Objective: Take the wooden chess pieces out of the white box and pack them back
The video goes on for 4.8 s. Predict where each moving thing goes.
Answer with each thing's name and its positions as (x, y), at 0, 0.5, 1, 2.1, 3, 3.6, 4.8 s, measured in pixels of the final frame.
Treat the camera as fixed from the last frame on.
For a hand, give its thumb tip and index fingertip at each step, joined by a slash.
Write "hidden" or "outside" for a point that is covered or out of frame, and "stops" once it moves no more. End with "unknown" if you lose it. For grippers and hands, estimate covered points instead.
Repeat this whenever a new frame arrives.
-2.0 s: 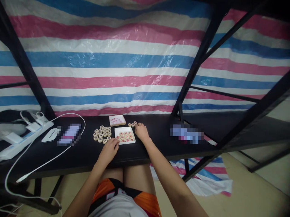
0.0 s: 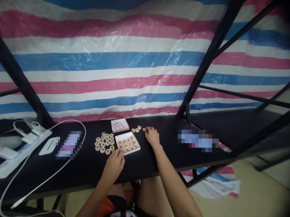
round wooden chess piece, red character: (145, 129) (144, 132) (132, 136) (135, 139) (134, 137) stops
round wooden chess piece, red character: (137, 130) (137, 130) (137, 130) (137, 130) (138, 131) (130, 138) (130, 138)
round wooden chess piece, red character: (133, 130) (133, 130) (133, 130) (133, 130) (133, 130) (133, 130) (139, 133)
right hand: (147, 131)/(146, 127) (144, 132)/(145, 130) (133, 137)/(130, 136) (134, 139)/(135, 141) (140, 136)/(138, 131) (131, 139)/(129, 139) (140, 134)/(138, 133)

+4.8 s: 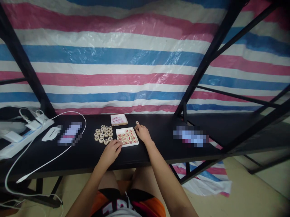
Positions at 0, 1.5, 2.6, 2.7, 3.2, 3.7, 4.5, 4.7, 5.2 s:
round wooden chess piece, red character: (136, 127) (123, 131) hidden hidden hidden hidden hidden hidden hidden
round wooden chess piece, red character: (137, 122) (138, 125) (119, 131) (119, 131) (119, 132) hidden hidden hidden hidden
round wooden chess piece, black character: (106, 142) (106, 142) (106, 142) (106, 142) (106, 142) (109, 143) (125, 137) (134, 140) (134, 140)
left hand: (121, 146)/(124, 145) (121, 146)/(124, 146) (121, 146)/(124, 146) (121, 146)/(124, 145) (108, 145)/(109, 142) (110, 146)/(112, 146) (125, 139)/(127, 138) (112, 140)/(114, 137) (113, 142)/(114, 140)
right hand: (137, 128)/(135, 127) (139, 127)/(137, 126) (119, 132)/(118, 135) (119, 131)/(118, 132) (135, 129)/(133, 129) (133, 130)/(132, 129) (133, 130)/(132, 130) (134, 130)/(132, 130) (163, 135)/(170, 132)

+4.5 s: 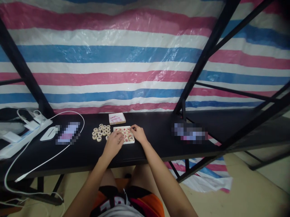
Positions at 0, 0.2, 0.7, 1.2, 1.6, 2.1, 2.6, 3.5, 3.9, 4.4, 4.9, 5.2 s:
round wooden chess piece, black character: (123, 135) (131, 138) stops
round wooden chess piece, black character: (108, 137) (109, 138) hidden hidden hidden hidden (111, 139) (125, 139) stops
round wooden chess piece, black character: (99, 139) (99, 139) (99, 139) (99, 139) (99, 139) (99, 139) (99, 139) (99, 139) (99, 139) (101, 139) (103, 140) (108, 139)
left hand: (123, 137)/(124, 136) (110, 139)/(112, 136) (111, 141)/(113, 139) (111, 141)/(113, 139) (110, 141)/(114, 139) (111, 141)/(114, 138) (111, 140)/(113, 138) (128, 141)/(127, 142) (128, 140)/(127, 142) (105, 137)/(106, 135) (104, 140)/(105, 139) (110, 139)/(112, 138)
right hand: (132, 128)/(130, 129) (132, 128)/(131, 129) (161, 133)/(168, 129) (170, 134)/(176, 131) (137, 136)/(135, 133) (137, 138)/(135, 136) (137, 137)/(135, 136) (136, 138)/(133, 136) (134, 140)/(132, 136) (134, 131)/(133, 130) (130, 129)/(130, 127) (130, 129)/(130, 127)

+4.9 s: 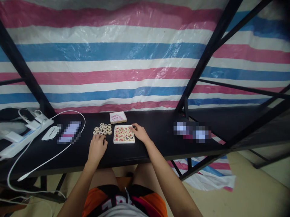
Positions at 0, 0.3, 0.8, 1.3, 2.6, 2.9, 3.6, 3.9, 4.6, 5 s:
round wooden chess piece, black character: (104, 139) (109, 138) (122, 139) stops
round wooden chess piece, black character: (96, 136) (96, 136) (96, 136) (96, 136) (116, 139) (119, 139) (118, 140) (119, 140) hidden hidden
left hand: (104, 140)/(106, 138) (111, 139)/(113, 137) (122, 141)/(123, 142) (122, 143)/(125, 142) (116, 141)/(119, 139) (121, 140)/(124, 139) (120, 141)/(122, 141) (120, 141)/(121, 143) (123, 143)/(125, 140) (123, 144)/(125, 141)

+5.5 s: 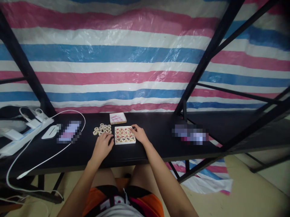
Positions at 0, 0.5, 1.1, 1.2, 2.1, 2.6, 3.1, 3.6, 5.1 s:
round wooden chess piece, black character: (100, 135) (100, 136) (101, 138) (102, 140) (118, 135) (117, 134) (119, 135) (119, 135) hidden
left hand: (113, 139)/(114, 137) (102, 140)/(103, 137) (101, 140)/(103, 139) (103, 141)/(105, 140) (119, 136)/(120, 137) (117, 136)/(119, 134) (104, 133)/(104, 130) (99, 135)/(99, 132) (101, 134)/(101, 131)

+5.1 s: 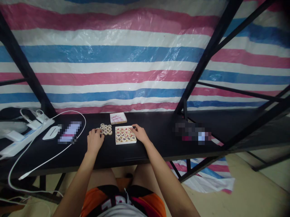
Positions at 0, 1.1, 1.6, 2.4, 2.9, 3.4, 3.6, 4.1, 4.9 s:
round wooden chess piece, black character: (101, 131) (129, 132) hidden hidden hidden hidden hidden hidden hidden
round wooden chess piece, black character: (97, 129) (97, 129) (97, 129) (118, 131) (118, 131) hidden hidden hidden hidden
left hand: (102, 134)/(101, 132) (128, 134)/(130, 136) (115, 127)/(117, 127) (120, 130)/(120, 125) (121, 129)/(122, 125) (115, 132)/(117, 131) (108, 130)/(110, 128) (103, 132)/(103, 131) (110, 135)/(110, 132)
right hand: (132, 129)/(131, 127) (132, 129)/(131, 127) (132, 129)/(131, 127) (132, 126)/(131, 125) (131, 130)/(130, 133) (131, 132)/(129, 131) (134, 129)/(131, 129) stops

